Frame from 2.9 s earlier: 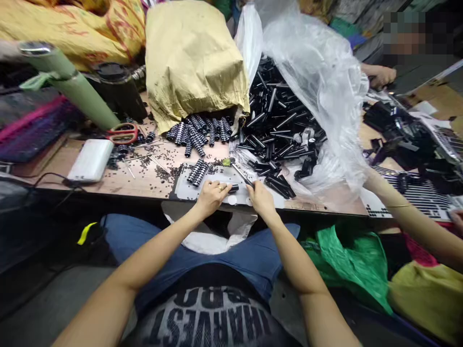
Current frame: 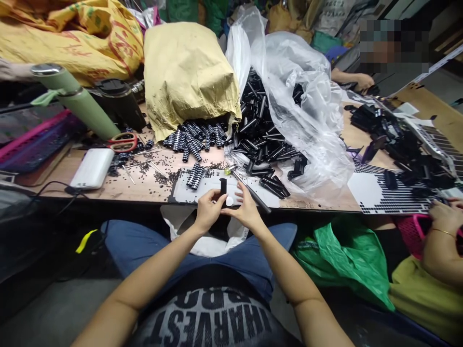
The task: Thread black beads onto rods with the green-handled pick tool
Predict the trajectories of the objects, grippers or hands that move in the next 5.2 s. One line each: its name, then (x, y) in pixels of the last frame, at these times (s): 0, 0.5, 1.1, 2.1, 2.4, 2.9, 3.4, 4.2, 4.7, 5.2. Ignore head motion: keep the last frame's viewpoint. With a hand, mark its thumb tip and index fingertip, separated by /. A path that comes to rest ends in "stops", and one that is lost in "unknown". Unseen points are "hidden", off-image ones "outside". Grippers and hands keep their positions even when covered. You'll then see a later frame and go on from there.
small hammer with green head: (247, 190) (247, 190) (247, 190) (247, 190) (247, 190) (247, 178) (236, 192) (229, 183) (242, 190) (242, 190)
black-and-white perforated roller: (198, 178) (198, 178) (212, 173) (217, 200) (217, 199) (219, 189) (218, 188) hidden hidden hidden
black plastic tube: (224, 190) (233, 201) (241, 198) (222, 195) (222, 194) (224, 188) (224, 185) hidden hidden hidden
black-and-white perforated roller: (192, 175) (192, 175) (192, 175) (192, 175) (192, 175) (192, 175) (192, 175) (190, 167) (199, 173) (214, 176)
black plastic tube: hidden hidden hidden hidden hidden hidden hidden hidden (249, 166) (223, 178)
left hand: (227, 196)/(226, 195) (230, 210)/(234, 206) (217, 177)/(219, 167) (225, 177)/(226, 182) (225, 177)/(227, 185) (215, 192)/(224, 187) (216, 192)/(224, 184) (209, 171)/(199, 164) (204, 171)/(204, 167) (226, 177)/(220, 177)
right hand: (220, 212)/(234, 181) (236, 196)/(225, 200) (232, 205)/(245, 185) (217, 216)/(223, 177) (216, 211)/(223, 177) (246, 182)/(247, 178) (243, 199)/(244, 204) (244, 180)/(248, 182) (245, 166)/(251, 163) (217, 192)/(224, 171)

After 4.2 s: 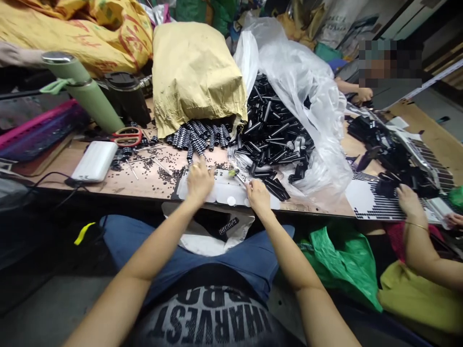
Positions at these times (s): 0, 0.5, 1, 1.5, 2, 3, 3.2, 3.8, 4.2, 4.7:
small hammer with green head: (243, 183) (258, 190) (258, 190) (258, 190) (258, 190) (244, 195) (244, 183) (240, 184) (229, 187) (251, 186)
black-and-white perforated roller: (197, 166) (206, 172) (221, 175) (219, 189) (220, 198) (219, 187) (208, 189) (207, 189) (206, 189) hidden
black plastic tube: hidden (252, 168) (228, 178) (224, 190) (222, 192) (225, 185) hidden hidden hidden hidden
left hand: (215, 171)/(205, 163) (210, 170)/(209, 167) (232, 177)/(225, 177) (221, 171)/(224, 168) (226, 176)/(227, 177) (219, 191)/(225, 183) (233, 201)/(228, 181) (235, 201)/(230, 181) (224, 193)/(229, 185) (214, 154)/(216, 157)
right hand: (247, 182)/(251, 184) (249, 168)/(255, 165) (221, 191)/(229, 172) (214, 211)/(228, 168) (215, 210)/(223, 173) (248, 203)/(248, 208) (247, 198)/(242, 201) (243, 196)/(239, 201) (235, 199)/(236, 203) (255, 190)/(256, 190)

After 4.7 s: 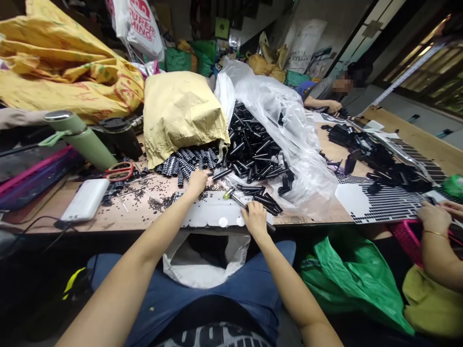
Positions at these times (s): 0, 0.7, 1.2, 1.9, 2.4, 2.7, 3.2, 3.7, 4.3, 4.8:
small hammer with green head: (241, 203) (251, 211) (251, 211) (251, 211) (251, 211) (251, 211) (251, 211) (251, 211) (241, 212) (214, 222)
black plastic tube: (207, 173) (222, 207) (221, 213) (221, 213) (223, 211) (222, 215) (225, 215) (225, 209) (224, 209) hidden
black-and-white perforated roller: hidden (186, 169) (191, 180) (194, 193) (205, 202) (216, 216) (219, 219) (220, 212) (216, 211) hidden
left hand: (201, 176)/(204, 179) (193, 173)/(187, 163) (197, 182)/(194, 176) (202, 196)/(206, 186) (206, 193)/(210, 190) (220, 196)/(224, 196) (229, 198)/(229, 203) (219, 214)/(224, 205) (222, 217)/(224, 205) (225, 220)/(225, 202)
right hand: (244, 207)/(246, 206) (214, 221)/(224, 195) (216, 224)/(226, 198) (216, 223)/(227, 199) (215, 228)/(226, 193) (216, 237)/(226, 194) (218, 233)/(227, 195) (223, 218)/(229, 199) (245, 223)/(244, 229) (222, 231)/(224, 236)

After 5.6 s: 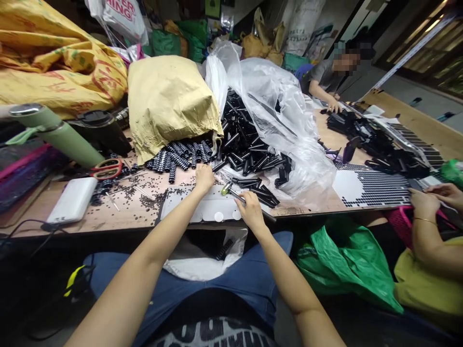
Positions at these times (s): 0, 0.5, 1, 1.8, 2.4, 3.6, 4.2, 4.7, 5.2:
small hammer with green head: (238, 197) (248, 203) (248, 203) (248, 203) (248, 203) (206, 215) (201, 220) (228, 197) (235, 202)
black plastic tube: (218, 167) (221, 194) (204, 207) (201, 205) (211, 202) hidden hidden hidden hidden
black-and-white perforated roller: hidden hidden (167, 162) (194, 209) (207, 208) hidden hidden hidden hidden
left hand: (212, 170)/(211, 170) (212, 205)/(216, 205) (177, 172)/(172, 158) unknown
right hand: (237, 198)/(237, 197) (230, 186)/(206, 197) (195, 216)/(208, 192) (198, 225)/(198, 186) (205, 219)/(210, 188) (221, 225)/(223, 229) (215, 226)/(220, 228) (237, 204)/(242, 205) (235, 159)/(235, 160)

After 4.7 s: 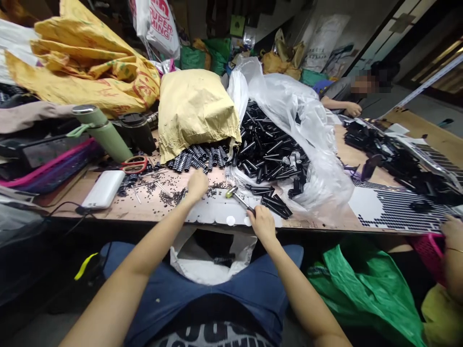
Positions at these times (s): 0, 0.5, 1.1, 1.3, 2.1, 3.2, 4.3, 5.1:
small hammer with green head: (242, 203) (250, 210) (250, 210) (250, 210) (250, 210) (243, 202) (230, 205) (250, 214)
black-and-white perforated roller: hidden (202, 169) (217, 192) (216, 198) (211, 215) (223, 206) (221, 204) hidden
black plastic tube: hidden (251, 165) (224, 188) (226, 193) (216, 208) (229, 205) (225, 201) hidden
left hand: (206, 178)/(203, 176) (205, 175)/(201, 167) (228, 197)/(221, 201) (223, 192)/(222, 191) (214, 189)/(220, 197) (222, 209)/(228, 203) (226, 216)/(230, 208) (198, 173)/(197, 166)
right hand: (249, 212)/(254, 214) (250, 168)/(250, 169) (222, 205)/(224, 175) (223, 209)/(231, 176) (215, 224)/(216, 189) (246, 207)/(252, 207) (235, 217)/(237, 223) (259, 178)/(261, 178)

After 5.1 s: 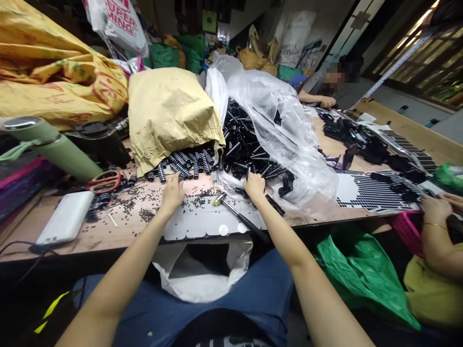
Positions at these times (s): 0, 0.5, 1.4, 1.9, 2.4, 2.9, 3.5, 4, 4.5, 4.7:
small hammer with green head: (239, 216) (239, 216) (239, 216) (239, 216) (228, 206) (227, 218) (205, 222) (231, 213) (229, 211) (232, 208)
black-and-white perforated roller: (177, 174) (211, 205) (199, 235) (196, 226) (202, 219) (206, 214) (197, 220) (205, 209) stops
black plastic tube: (251, 171) (221, 197) (205, 229) (200, 217) (207, 214) (213, 212) hidden hidden hidden hidden
left hand: (182, 182)/(180, 174) (222, 210)/(217, 212) (200, 208)/(205, 212) (199, 200)/(205, 208) unknown
right hand: (248, 179)/(250, 179) (221, 209)/(217, 192) (200, 264)/(204, 207) (196, 240)/(198, 202) (223, 210)/(229, 199) (236, 220)/(238, 227) (211, 232)/(213, 239) (235, 222)/(238, 232) stops

